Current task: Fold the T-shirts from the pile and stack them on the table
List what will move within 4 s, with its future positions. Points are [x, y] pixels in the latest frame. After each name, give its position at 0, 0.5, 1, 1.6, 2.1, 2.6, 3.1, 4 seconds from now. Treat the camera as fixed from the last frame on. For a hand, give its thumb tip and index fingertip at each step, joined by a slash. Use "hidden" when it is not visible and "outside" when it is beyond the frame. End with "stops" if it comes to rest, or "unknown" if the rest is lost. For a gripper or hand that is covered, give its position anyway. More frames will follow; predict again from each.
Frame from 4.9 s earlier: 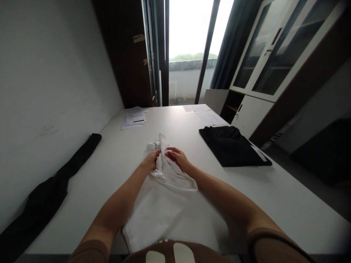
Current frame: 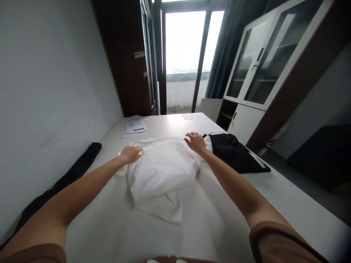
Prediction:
white T-shirt: [162, 172] [160, 170] [162, 173] [170, 185] [173, 187] [162, 183] [160, 183] [165, 181]
left hand: [140, 154]/[140, 152] [168, 203]/[173, 189] [181, 215]/[178, 216] [180, 195]/[180, 192] [145, 172]/[140, 164] [131, 159]/[130, 154] [125, 162]/[125, 160] [145, 176]/[145, 169]
right hand: [187, 137]/[188, 136] [188, 163]/[193, 167] [185, 160]/[187, 162] [188, 155]/[189, 156] [193, 154]/[194, 156] [184, 154]/[186, 157] [181, 160]/[180, 154] [181, 160]/[180, 155]

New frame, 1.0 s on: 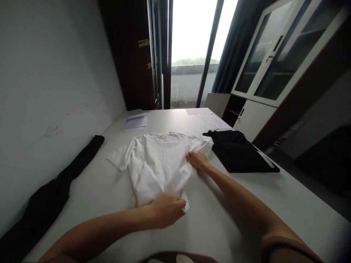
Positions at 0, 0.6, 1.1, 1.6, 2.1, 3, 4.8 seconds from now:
white T-shirt: [163, 168] [172, 181] [175, 183] [163, 177] [162, 177] [166, 176] [154, 176]
left hand: [182, 211]/[179, 212] [182, 191]/[182, 189] [147, 166]/[142, 158] [133, 153]/[132, 148] [127, 155]/[127, 154] [146, 170]/[147, 163] [90, 195]/[94, 185]
right hand: [188, 156]/[190, 158] [191, 150]/[192, 152] [196, 150]/[198, 152] [187, 150]/[189, 153] [183, 156]/[183, 150] stops

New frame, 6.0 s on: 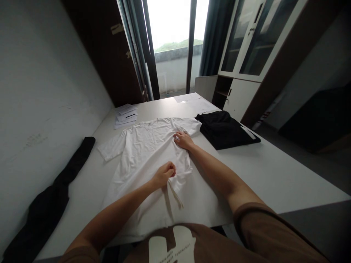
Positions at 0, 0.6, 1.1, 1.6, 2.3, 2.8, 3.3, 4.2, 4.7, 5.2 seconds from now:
white T-shirt: [151, 164] [150, 164] [149, 165] [148, 164] [150, 166] [162, 169] [162, 169] [159, 170] [156, 168] [155, 168]
left hand: [177, 169]/[174, 170] [182, 197]/[179, 195] [187, 176]/[176, 184] [165, 155]/[162, 164] [182, 176]/[183, 181] [162, 161]/[162, 156] [138, 151]/[135, 147] [112, 155]/[111, 152] [98, 153]/[100, 150] unknown
right hand: [174, 140]/[174, 136] [175, 140]/[173, 136] [175, 140]/[173, 136] [184, 129]/[184, 133] [174, 137]/[175, 139] [183, 137]/[182, 136] [183, 137]/[181, 133] unknown

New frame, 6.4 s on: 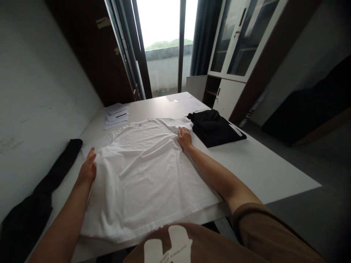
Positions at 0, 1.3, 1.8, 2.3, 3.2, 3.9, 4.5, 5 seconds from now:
white T-shirt: [147, 169] [150, 169] [149, 169] [148, 169] [152, 168] [156, 167] [148, 169] [148, 171]
right hand: [179, 132]/[178, 127] [179, 132]/[180, 126] [174, 135]/[175, 129] [179, 145]/[175, 139] [175, 141]/[172, 137] [177, 132]/[175, 130] [184, 126]/[183, 127] [189, 122]/[186, 123]

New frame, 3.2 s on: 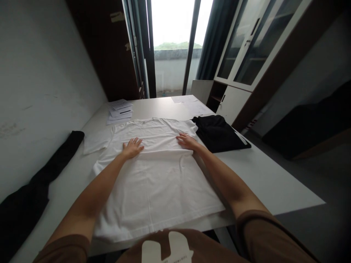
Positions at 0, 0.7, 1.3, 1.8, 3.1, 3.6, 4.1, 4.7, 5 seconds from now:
white T-shirt: [154, 168] [158, 167] [150, 169] [151, 171] [147, 168] [143, 168] [138, 169] [134, 169] [133, 170]
left hand: [143, 147]/[142, 140] [141, 142]/[140, 137] [190, 197]/[194, 178] [222, 236]/[221, 205] [181, 204]/[187, 202] [169, 207]/[184, 188] [165, 216]/[169, 218] [160, 216]/[156, 221] [161, 211]/[159, 219]
right hand: [179, 143]/[176, 139] [182, 134]/[180, 132] [190, 129]/[189, 130] [196, 126]/[193, 126] [188, 128]/[187, 126] [180, 119]/[179, 118] [154, 113]/[156, 111] [132, 125]/[136, 118] [128, 137]/[128, 131]

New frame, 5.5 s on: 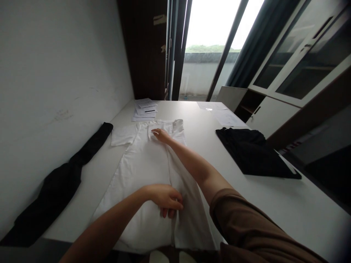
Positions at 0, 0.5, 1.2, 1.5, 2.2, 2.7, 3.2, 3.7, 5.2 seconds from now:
left hand: [181, 211]/[176, 213] [177, 202]/[175, 203] [175, 190]/[177, 192] [172, 191]/[173, 194] [174, 190]/[174, 182] [167, 187]/[174, 185] [185, 217]/[186, 206] [199, 232]/[201, 221] [198, 216]/[206, 201]
right hand: [154, 134]/[152, 132] [174, 130]/[175, 127] [170, 125]/[171, 124] [169, 121]/[169, 121] [177, 133]/[176, 131] [182, 144]/[181, 142] [183, 143]/[181, 142] [185, 140]/[183, 139] [177, 142]/[180, 137]

